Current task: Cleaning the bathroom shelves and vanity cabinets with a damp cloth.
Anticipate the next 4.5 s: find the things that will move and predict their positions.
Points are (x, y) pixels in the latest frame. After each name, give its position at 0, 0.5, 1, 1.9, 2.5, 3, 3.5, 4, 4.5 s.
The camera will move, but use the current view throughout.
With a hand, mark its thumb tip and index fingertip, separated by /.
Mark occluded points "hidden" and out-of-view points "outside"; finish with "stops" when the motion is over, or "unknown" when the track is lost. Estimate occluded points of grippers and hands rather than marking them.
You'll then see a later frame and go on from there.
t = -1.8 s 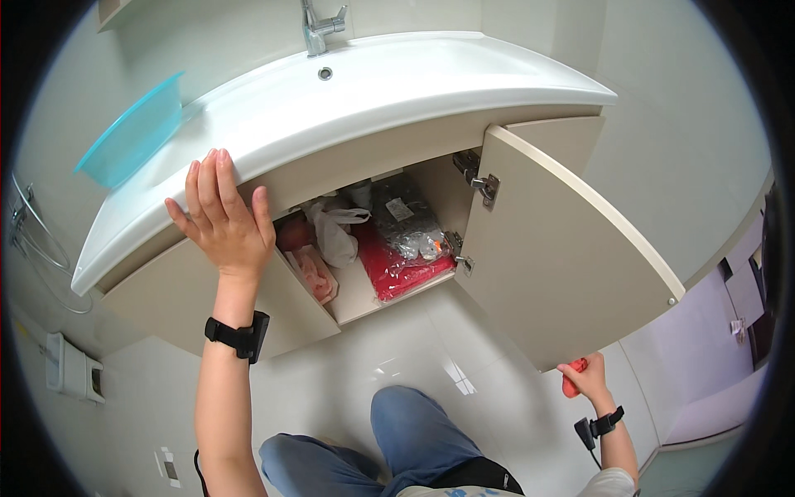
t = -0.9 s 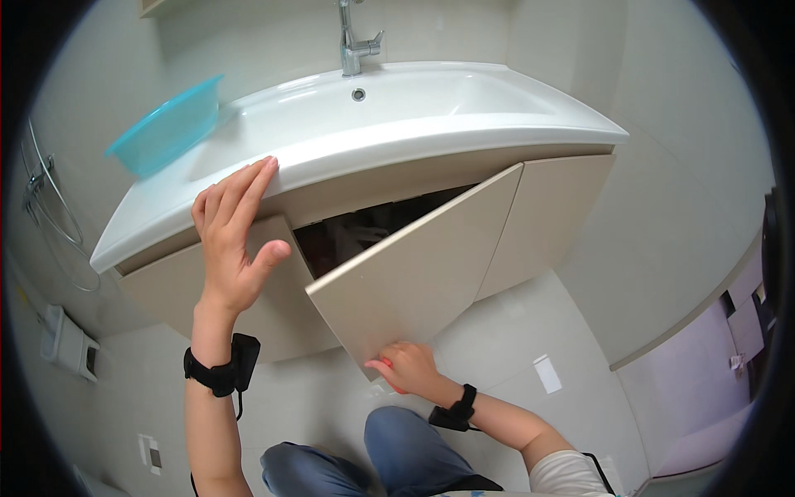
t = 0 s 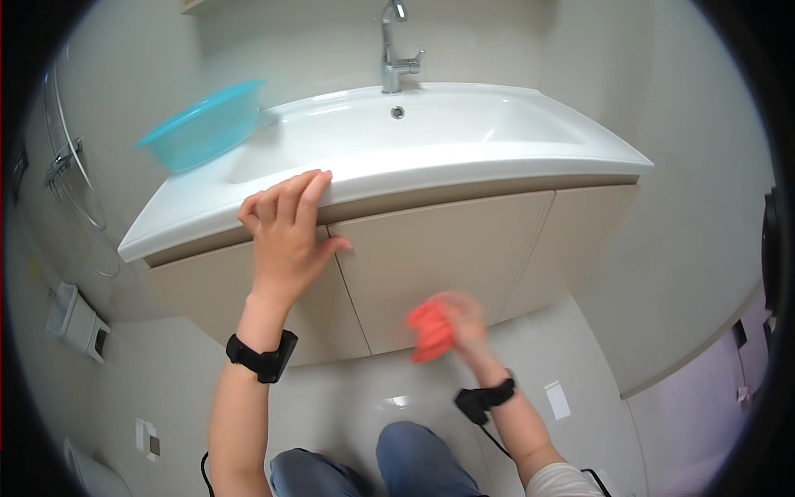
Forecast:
red cleaning cloth: (431, 328) (432, 223) (283, 254) (264, 347) (226, 321) (180, 290) (348, 236) (452, 204) (583, 199)
left hand: (343, 243)/(333, 175) (177, 225)/(157, 190) (143, 226)/(137, 200) (146, 224)/(160, 214) (145, 227)/(160, 215) (144, 223)/(158, 217) (145, 223)/(158, 223) (231, 185)/(224, 146) (390, 153)/(367, 123)
right hand: (451, 300)/(447, 296) (401, 233)/(428, 199) (300, 265)/(283, 251) (280, 355)/(265, 352) (239, 333)/(225, 327) (182, 292)/(169, 280) (371, 245)/(361, 216) (457, 214)/(460, 192) (584, 206)/(584, 197)

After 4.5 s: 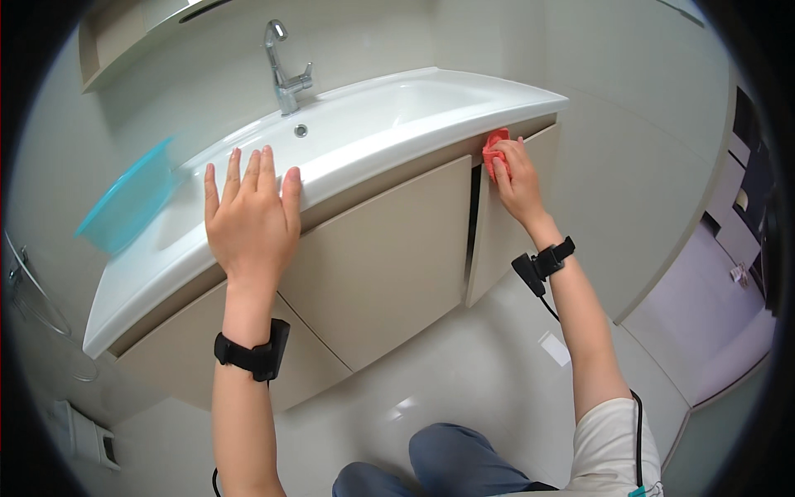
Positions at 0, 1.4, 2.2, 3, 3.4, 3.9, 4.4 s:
red cleaning cloth: (494, 152) (564, 239) (478, 230) (457, 267) (457, 267) (439, 252) (438, 231)
narrow beige cabinet door: (512, 211) (593, 207) stops
black comb: hidden (447, 227) (447, 227) (443, 224) (495, 224) stops
left hand: (290, 172)/(263, 152) (243, 184)/(238, 167) (220, 193)/(214, 177) (226, 194)/(219, 179) (222, 194)/(218, 181) (212, 199)/(207, 188) (173, 223)/(166, 203)
right hand: (498, 158)/(495, 150) (557, 246)/(551, 231) (468, 244)/(467, 232) (447, 240)/(444, 236) (498, 239)/(495, 234) (446, 269)/(435, 259) (424, 221)/(430, 210)

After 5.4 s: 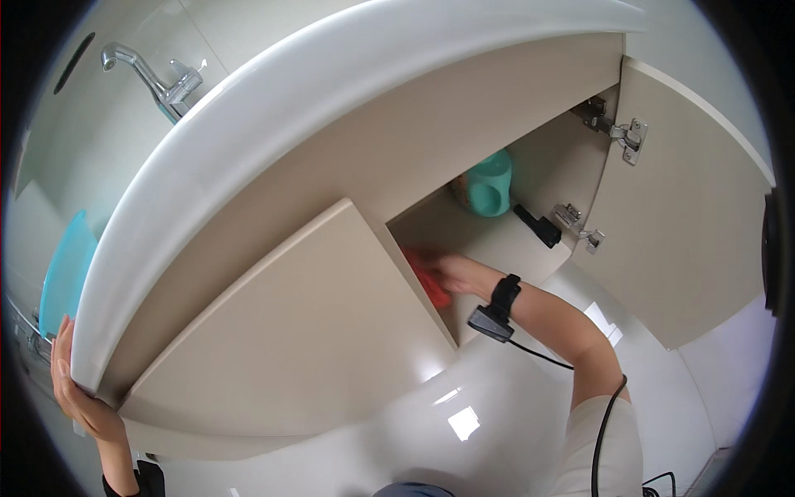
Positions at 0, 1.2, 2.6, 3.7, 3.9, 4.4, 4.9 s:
red cleaning cloth: (427, 281) (405, 251) (413, 258) (614, 73) (496, 132) hidden hidden
narrow beige cabinet door: (683, 205) (683, 205) (683, 205) (683, 205) (683, 205) (682, 210) (664, 245)
left hand: (60, 363)/(71, 325) (62, 362)/(71, 327) (71, 354)/(84, 323) (76, 351)/(87, 319) (74, 346)/(87, 318) (78, 342)/(90, 318) (77, 339)/(90, 319)
right hand: (415, 260)/(400, 249) (375, 227)/(368, 245) (411, 219)/(392, 191) (594, 61)/(627, 51) (458, 156)/(494, 96) unknown

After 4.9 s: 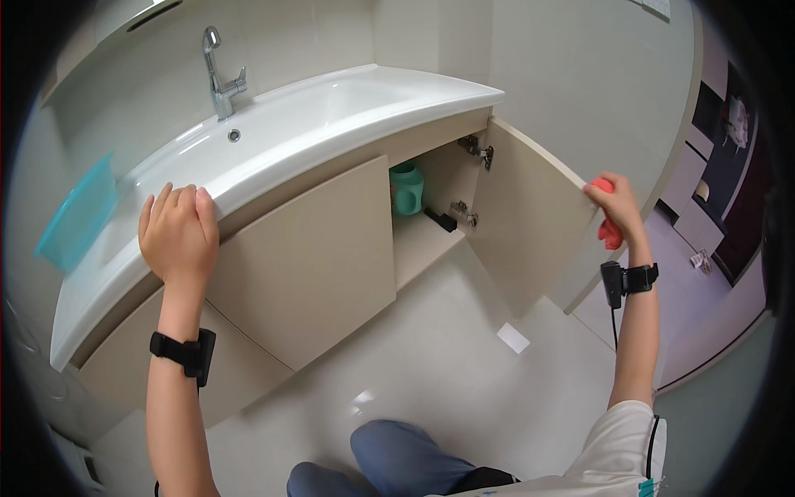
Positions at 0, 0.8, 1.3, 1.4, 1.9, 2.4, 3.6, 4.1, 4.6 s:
red cleaning cloth: (606, 214) (439, 199) (399, 183) (401, 197) (413, 281) (399, 155) (397, 308) (365, 329) (143, 180)
narrow beige cabinet door: (528, 217) (450, 220) (440, 195) stops
left hand: (198, 190)/(194, 192) (202, 188)/(198, 210) (199, 191)/(198, 197) (202, 191)/(200, 199) (200, 187)/(197, 190) (200, 189)/(196, 193) (218, 199)/(206, 206) (240, 217)/(216, 202) (125, 218)/(149, 233)
right hand: (591, 187)/(597, 193) (439, 163)/(434, 166) (391, 192)/(410, 160) (392, 205)/(411, 174) (411, 272)/(431, 264) (386, 164)/(410, 133) (402, 282)/(392, 290) (348, 333)/(341, 307) (144, 126)/(132, 168)

